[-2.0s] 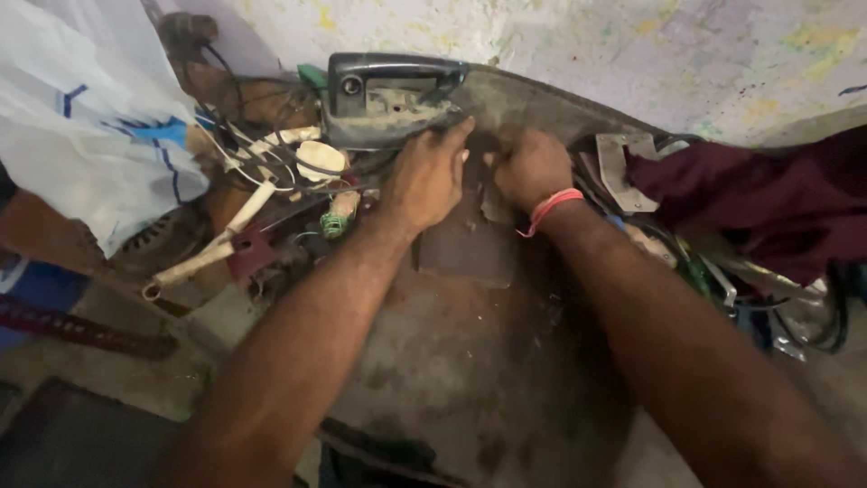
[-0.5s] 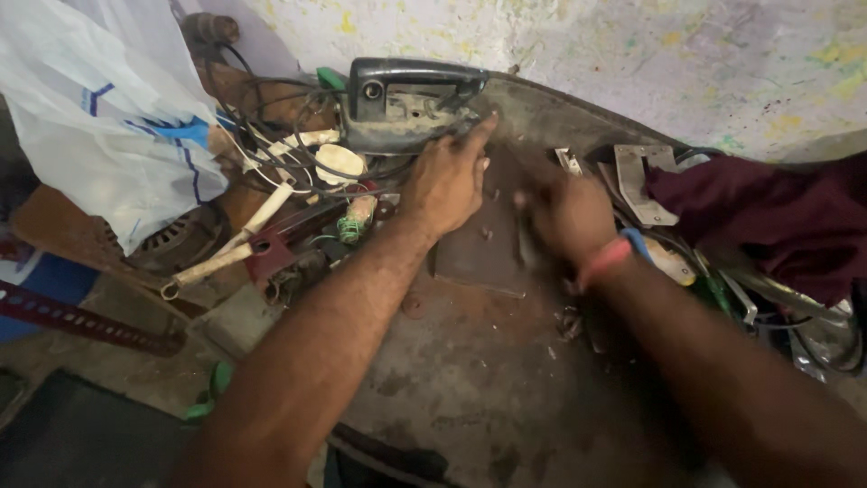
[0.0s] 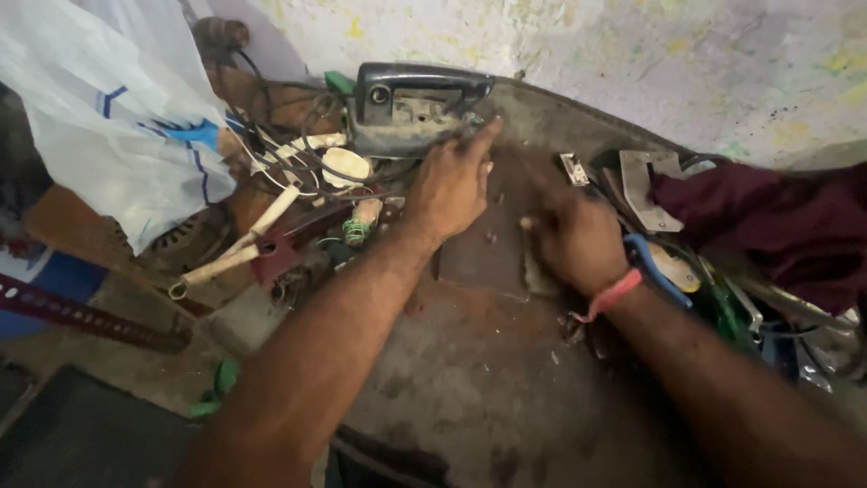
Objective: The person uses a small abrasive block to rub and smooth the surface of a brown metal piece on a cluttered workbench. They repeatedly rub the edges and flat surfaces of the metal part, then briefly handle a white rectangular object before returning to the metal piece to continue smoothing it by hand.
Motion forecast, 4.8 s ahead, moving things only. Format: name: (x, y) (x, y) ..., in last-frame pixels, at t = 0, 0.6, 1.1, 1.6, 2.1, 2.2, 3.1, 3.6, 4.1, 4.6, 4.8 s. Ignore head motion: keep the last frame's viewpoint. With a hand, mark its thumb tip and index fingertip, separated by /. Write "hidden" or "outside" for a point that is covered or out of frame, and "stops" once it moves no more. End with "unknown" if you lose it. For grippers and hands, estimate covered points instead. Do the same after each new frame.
small greenish sandpaper piece: (539, 274) (541, 272) (535, 274) (534, 271) (529, 244) (536, 283) (518, 199) (519, 202) (520, 227) (519, 288) (513, 203)
right hand: (530, 226)/(532, 175) (524, 215)/(531, 199) (532, 228)/(535, 189) (521, 226)/(526, 212) (522, 203)/(528, 179) (527, 233)/(534, 213) (505, 158)/(513, 147) (512, 156)/(518, 141) (518, 180)/(523, 169) (519, 229)/(527, 216) (515, 156)/(525, 144)

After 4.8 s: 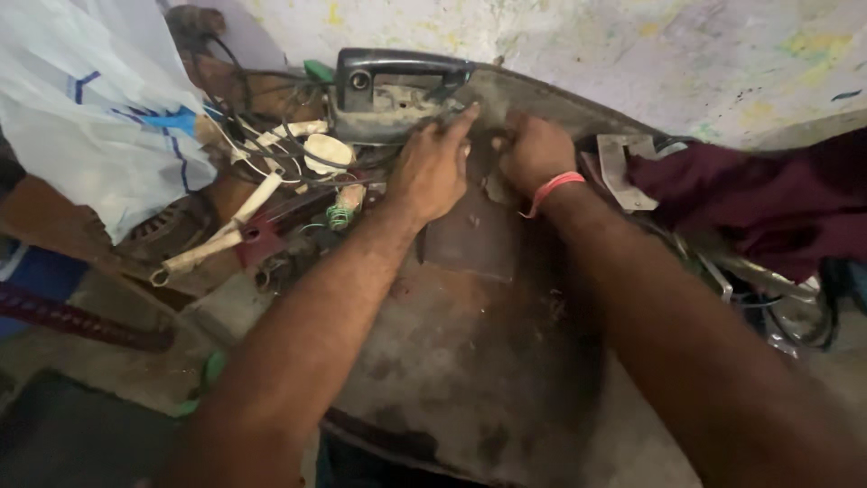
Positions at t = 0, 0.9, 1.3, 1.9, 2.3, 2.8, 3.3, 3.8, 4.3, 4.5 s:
small greenish sandpaper piece: (499, 188) (604, 277) stops
maroon cloth: (759, 201) (759, 201) (821, 195) (745, 199) (732, 193) (755, 196) (785, 207) (800, 181) (841, 201) (841, 201)
white slotted heating element plate: (622, 171) (622, 171) (622, 171) (622, 171) (622, 171) (622, 171) (622, 171) (622, 171) (640, 160) (682, 151)
right hand: (499, 142)/(508, 130) (623, 190)/(624, 180) (688, 180)/(702, 177) (549, 118)/(561, 114) (501, 144)/(505, 140) (523, 176)/(497, 165) (615, 232)/(575, 207) (661, 199)/(662, 155) (652, 199)/(639, 181) (690, 146)/(704, 121)

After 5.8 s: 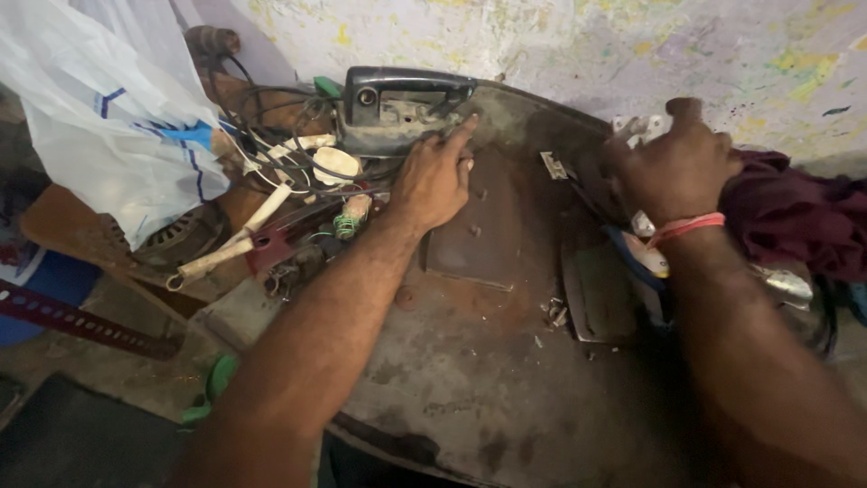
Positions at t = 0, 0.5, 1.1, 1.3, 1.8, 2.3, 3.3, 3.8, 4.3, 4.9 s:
white slotted heating element plate: (639, 142) (634, 142) (584, 160) (559, 150) (549, 161) (486, 200) (491, 209) stops
left hand: (465, 165)/(470, 115) (490, 149)/(482, 117) (537, 208)/(543, 204) (519, 194)/(524, 185) (494, 186)/(488, 184) (478, 154)/(474, 147) (475, 187)/(474, 168) (475, 192)/(473, 177) stops
right hand: (616, 141)/(673, 110) (693, 106)/(642, 84) (638, 143)/(575, 117) (640, 135)/(578, 107) (565, 171)/(572, 132) (547, 184)/(529, 182) (505, 217)/(511, 194) (504, 223)/(505, 186) (506, 226)/(505, 194) (505, 226)/(510, 214)

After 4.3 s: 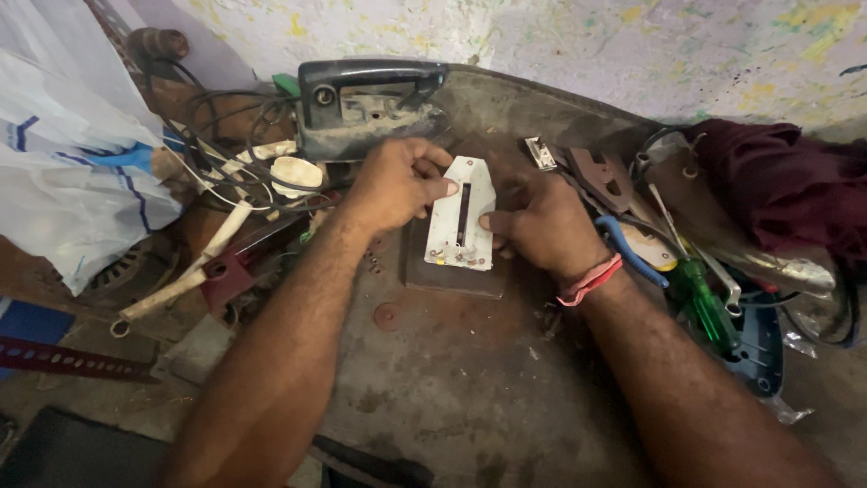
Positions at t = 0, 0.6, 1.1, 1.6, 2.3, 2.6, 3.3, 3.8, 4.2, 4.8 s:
left hand: (452, 187)/(449, 168) (454, 188)/(447, 165) (452, 191)/(447, 168) (447, 192)/(448, 167) (449, 208)/(454, 170) (448, 207)/(447, 168) (448, 210)/(443, 172) (448, 211)/(443, 174) (444, 205)/(448, 169) (443, 213)/(450, 182)
right hand: (487, 221)/(484, 183) (486, 221)/(492, 206) (484, 222)/(496, 213) (485, 225)/(506, 197) (486, 250)/(484, 168) (481, 252)/(480, 164) (482, 252)/(480, 171) (479, 253)/(477, 171) (478, 238)/(482, 157) (473, 244)/(476, 164)

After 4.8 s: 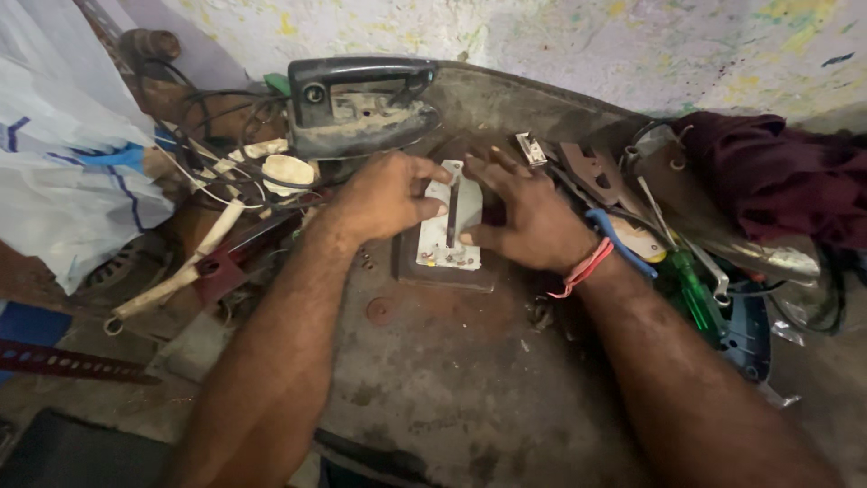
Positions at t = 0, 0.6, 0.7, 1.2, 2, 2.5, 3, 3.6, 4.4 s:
white slotted heating element plate: (451, 216) (455, 214) (457, 217) (463, 215) (472, 216) stops
brown pointed metal piece with slots: (591, 171) (591, 171) (591, 171) (591, 171) (591, 171) (591, 171) (593, 145) (610, 151) (627, 121)
dark rusty iron soleplate: (447, 248) (447, 248) (447, 248) (447, 248) (447, 248) (452, 243) (468, 236) stops
left hand: (439, 210)/(446, 179) (440, 209)/(445, 183) (443, 195)/(446, 168) (451, 236)/(450, 211) (457, 239)/(452, 225) (448, 223)/(445, 213) (505, 134)/(490, 131) (523, 126)/(517, 118) (529, 139)/(525, 134)
right hand: (469, 240)/(471, 161) (471, 241)/(476, 165) (470, 226)/(478, 151) (526, 173)/(536, 141) (481, 216)/(458, 191) (482, 204)/(460, 176) (572, 164)/(600, 160) (578, 148)/(601, 166) (666, 106)/(676, 126)

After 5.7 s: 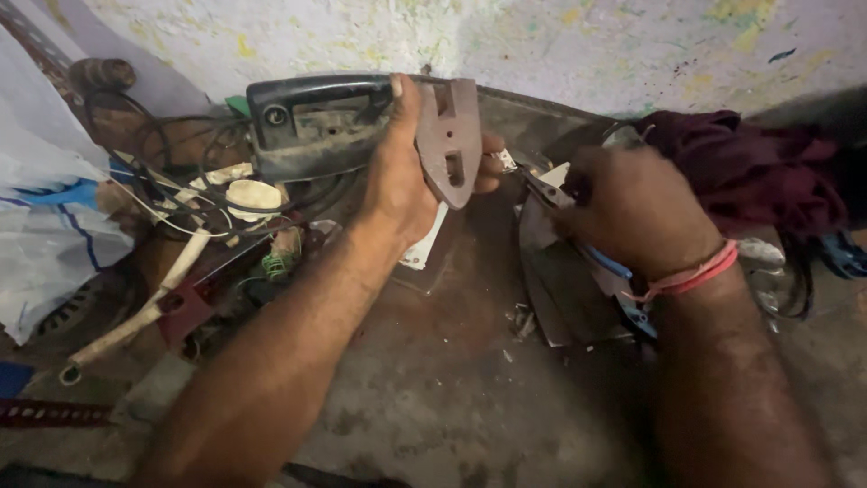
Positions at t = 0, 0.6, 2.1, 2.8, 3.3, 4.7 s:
small greenish sandpaper piece: (566, 282) (568, 273) (509, 157) (514, 148) (490, 189) (460, 212)
brown pointed metal piece with slots: (450, 140) (449, 141) (466, 163) (476, 179) (458, 176) (452, 164)
left hand: (395, 88)/(470, 96) (392, 93)/(474, 106) (436, 94)/(489, 102) (459, 110)/(497, 145) (448, 104)/(460, 127) (435, 104)/(460, 120)
right hand: (548, 215)/(567, 187) (562, 242)/(549, 232) (520, 143)/(532, 143) (515, 142)/(548, 149) (474, 165)/(501, 172) (464, 187)/(465, 204)

